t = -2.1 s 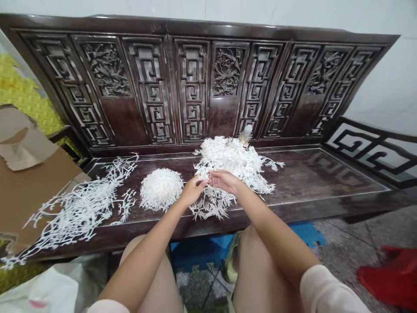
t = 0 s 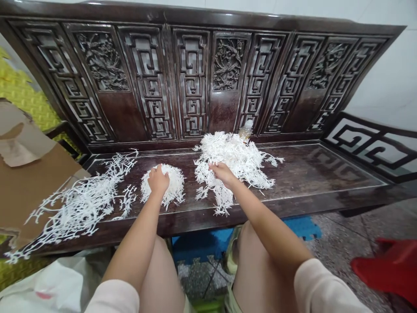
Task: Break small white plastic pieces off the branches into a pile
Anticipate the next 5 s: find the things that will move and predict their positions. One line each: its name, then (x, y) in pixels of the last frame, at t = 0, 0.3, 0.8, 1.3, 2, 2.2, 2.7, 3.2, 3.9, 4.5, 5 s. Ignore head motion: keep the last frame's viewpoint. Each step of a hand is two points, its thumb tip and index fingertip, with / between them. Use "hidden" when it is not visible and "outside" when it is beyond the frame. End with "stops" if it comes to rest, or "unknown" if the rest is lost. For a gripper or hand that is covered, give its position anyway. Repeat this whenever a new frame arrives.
white plastic branch with sprigs: (218, 188) (210, 190) (207, 192) (205, 192) (208, 189) (227, 185) (215, 190) (212, 191) (213, 193) (211, 194) (215, 193)
left hand: (168, 171)/(163, 166) (167, 169)/(165, 165) (205, 174)/(205, 174) (195, 166)/(194, 177) (208, 176)/(203, 188) (196, 172)/(195, 184) (181, 175)/(179, 170) (206, 177)/(204, 187) (164, 173)/(160, 176) (191, 171)/(193, 178) (209, 179)/(204, 189)
right hand: (208, 163)/(211, 170) (207, 163)/(211, 170) (207, 166)/(208, 169) (198, 172)/(206, 176) (214, 162)/(214, 168) (225, 161)/(226, 167) (210, 166)/(214, 173) (207, 166)/(211, 172) (206, 170)/(207, 175) (202, 170)/(205, 176) (213, 166)/(215, 170)

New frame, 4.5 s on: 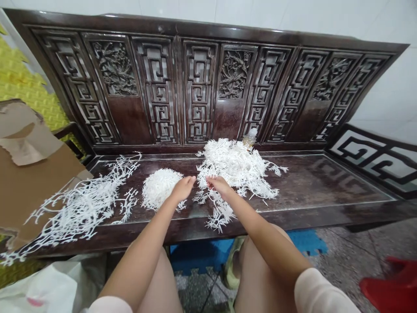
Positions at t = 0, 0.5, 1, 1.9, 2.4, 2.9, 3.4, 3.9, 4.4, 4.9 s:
white plastic branch with sprigs: (214, 202) (218, 201) (216, 195) (217, 197) (216, 194) (206, 194) (206, 191) stops
left hand: (194, 177)/(196, 184) (213, 186)/(207, 196) (169, 181)/(163, 176) (214, 188)/(215, 190) (215, 192)/(210, 189) (202, 185)/(202, 182) (200, 183)/(200, 179) (201, 182)/(204, 178) (202, 179)/(204, 182) (199, 172)/(201, 181)
right hand: (206, 176)/(208, 182) (217, 173)/(219, 177) (218, 166)/(219, 171) (219, 163)/(217, 169) (223, 163)/(223, 168) (208, 186)/(206, 183) (205, 182)/(206, 182) stops

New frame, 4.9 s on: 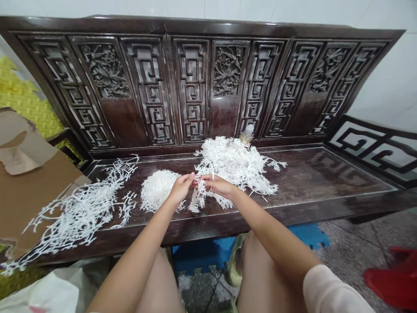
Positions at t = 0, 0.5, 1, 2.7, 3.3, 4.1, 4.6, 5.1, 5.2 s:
white plastic branch with sprigs: (202, 190) (202, 189) (203, 186) (207, 186) (205, 186) (212, 188) (208, 190) stops
left hand: (195, 173)/(198, 182) (191, 170)/(198, 175) (201, 178)/(196, 182) (161, 187)/(160, 189) (170, 178)/(169, 180) (207, 183)/(205, 192) (160, 185)/(160, 180) (205, 183)/(203, 187) (205, 185)/(203, 189)
right hand: (201, 185)/(200, 183) (203, 181)/(201, 178) (203, 181)/(202, 178) (210, 182)/(208, 180) (204, 179)/(203, 177) (216, 179)/(215, 173) (209, 179)/(208, 178) (205, 177)/(204, 178) (205, 177)/(203, 179)

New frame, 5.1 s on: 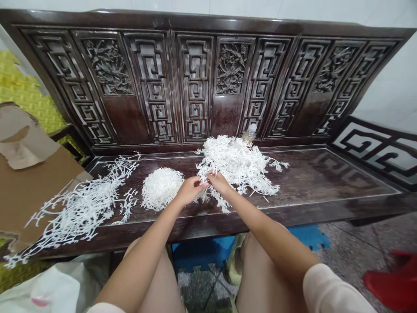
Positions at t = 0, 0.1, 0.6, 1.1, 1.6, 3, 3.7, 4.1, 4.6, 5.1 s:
white plastic branch with sprigs: (208, 186) (207, 187) (205, 188) (212, 185) (224, 185) (213, 187) (211, 190) (215, 182) (213, 186) (211, 187)
left hand: (206, 182)/(204, 186) (207, 184)/(205, 188) (202, 178)/(200, 186) (208, 181)/(206, 190) (187, 175)/(186, 183) (166, 177)/(159, 172) (202, 179)/(202, 186) (199, 173)/(196, 186) (173, 177)/(170, 174) (205, 186)/(199, 189)
right hand: (206, 176)/(206, 177) (206, 176)/(205, 178) (202, 175)/(205, 180) (209, 172)/(210, 176) (227, 170)/(228, 172) (213, 174)/(210, 175) (205, 182)/(206, 181) (214, 173)/(217, 175) (212, 172)/(214, 175) (209, 171)/(209, 174)

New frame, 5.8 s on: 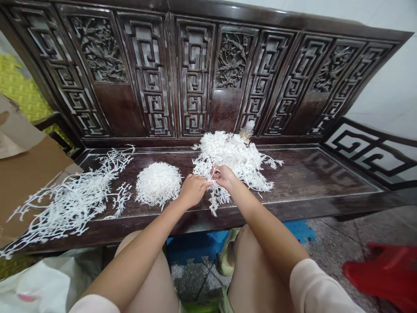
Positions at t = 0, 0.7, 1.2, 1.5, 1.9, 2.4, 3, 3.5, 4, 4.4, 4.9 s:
white plastic branch with sprigs: (212, 185) (214, 180) (209, 181) (208, 184) (209, 184) (203, 181) (207, 179) (208, 178) (254, 168) (220, 177) (212, 180)
left hand: (211, 182)/(205, 191) (164, 175)/(162, 175) (203, 179)/(199, 187) (202, 179)/(197, 189) (204, 181)/(196, 190) (193, 170)/(185, 178) (193, 165)/(190, 176) (190, 165)/(189, 176) unknown
right hand: (213, 166)/(216, 166) (220, 162)/(223, 165) (210, 164)/(212, 170) (206, 167)/(208, 174) (206, 167)/(207, 174) (206, 162)/(215, 172) (214, 157)/(223, 167) (214, 158)/(223, 168) (252, 153)/(255, 159) (215, 160)/(222, 168) (207, 168)/(214, 175)

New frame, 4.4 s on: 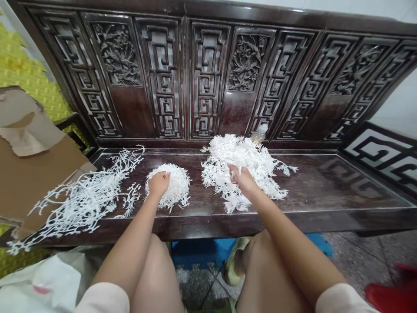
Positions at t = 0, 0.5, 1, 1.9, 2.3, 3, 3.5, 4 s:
white plastic branch with sprigs: (232, 183) (223, 185) (222, 184) (220, 184) (225, 183) (247, 179) (226, 183) hidden
left hand: (170, 172)/(170, 177) (165, 173)/(165, 172) (214, 178)/(210, 189) (210, 178)/(208, 191) (215, 180)/(209, 192) (199, 176)/(197, 190) (172, 175)/(166, 179) (180, 174)/(174, 169)
right hand: (227, 165)/(234, 173) (218, 172)/(225, 180) (225, 167)/(232, 179) (222, 168)/(230, 177) (229, 162)/(236, 171) (254, 158)/(260, 166) (228, 163)/(235, 173) unknown

